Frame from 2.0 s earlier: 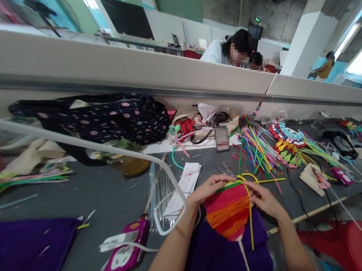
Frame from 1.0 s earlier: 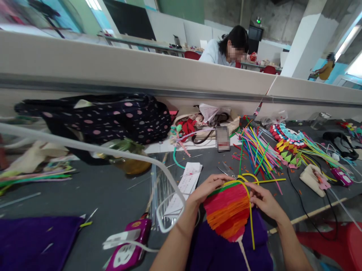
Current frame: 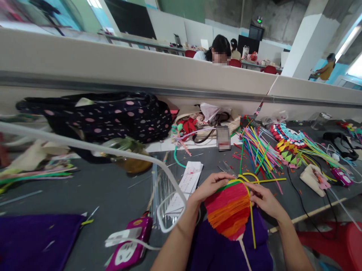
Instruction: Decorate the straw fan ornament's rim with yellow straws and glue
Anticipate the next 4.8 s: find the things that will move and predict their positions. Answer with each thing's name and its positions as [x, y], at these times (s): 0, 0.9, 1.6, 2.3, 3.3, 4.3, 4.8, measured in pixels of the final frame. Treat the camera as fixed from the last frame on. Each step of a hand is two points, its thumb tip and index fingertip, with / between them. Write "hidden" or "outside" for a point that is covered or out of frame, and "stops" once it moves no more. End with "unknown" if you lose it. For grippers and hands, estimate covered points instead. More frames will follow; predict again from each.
left hand: [230, 181]/[235, 180] [228, 186]/[235, 181] [221, 189]/[234, 181] [223, 190]/[231, 182] [226, 184]/[229, 186] [228, 185]/[229, 189] [227, 187]/[229, 188]
right hand: [252, 198]/[244, 183] [245, 183]/[242, 183] [237, 190]/[231, 183] [239, 181]/[235, 183] [239, 181]/[234, 183] [238, 182]/[232, 184] [239, 181]/[235, 183]

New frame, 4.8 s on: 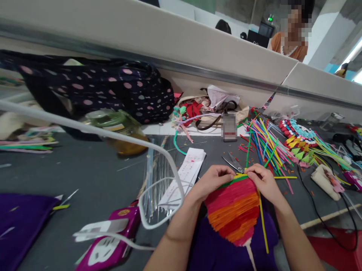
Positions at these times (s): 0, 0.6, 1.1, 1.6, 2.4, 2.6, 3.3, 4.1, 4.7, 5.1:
red and orange striped straw fan: [234, 210] [234, 209] [234, 208] [237, 203] [238, 199] [238, 196] [240, 195] [241, 188] stops
yellow trim straw: [260, 202] [261, 204] [261, 202] [263, 199] [263, 192] [264, 190] [265, 190] [265, 184] stops
left hand: [236, 178]/[236, 180] [237, 178]/[236, 180] [237, 178]/[236, 180] [238, 176]/[236, 177] [237, 173]/[236, 171] [236, 172]/[235, 170] [236, 171]/[234, 169] [232, 167]/[230, 164] stops
right hand: [249, 173]/[244, 175] [254, 178]/[252, 175] [257, 185]/[257, 183] [260, 188]/[259, 182] [263, 193]/[264, 191] [264, 197]/[264, 194] [265, 203]/[266, 202] [265, 217]/[264, 213] [265, 221]/[263, 216] [265, 221]/[263, 219]

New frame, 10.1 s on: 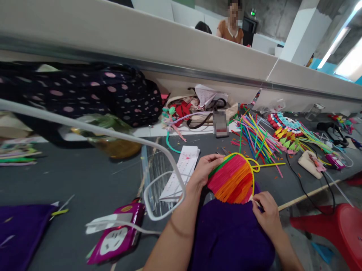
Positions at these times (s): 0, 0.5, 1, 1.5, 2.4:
right hand: [256, 202]/[253, 203] [258, 203]/[256, 199] [263, 166]/[258, 165] [249, 153]/[246, 153] [234, 152]/[234, 156]

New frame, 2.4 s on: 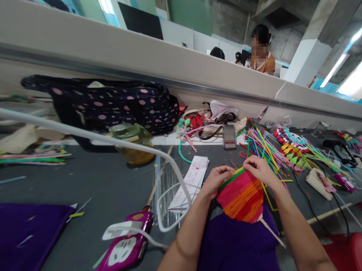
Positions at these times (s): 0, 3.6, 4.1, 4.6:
pink hot glue gun: [327, 184] hidden hidden [344, 176]

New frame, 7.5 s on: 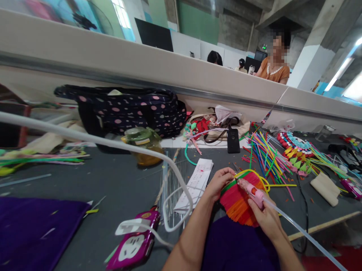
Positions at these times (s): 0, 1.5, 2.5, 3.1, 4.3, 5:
pink hot glue gun: [255, 193] [257, 192] [259, 189] [259, 190] [263, 188] [264, 187]
right hand: [250, 200]/[246, 186] [252, 199]/[250, 184] [255, 196]/[253, 186] [255, 197]/[253, 186] [257, 195]/[256, 181] [260, 194]/[259, 186]

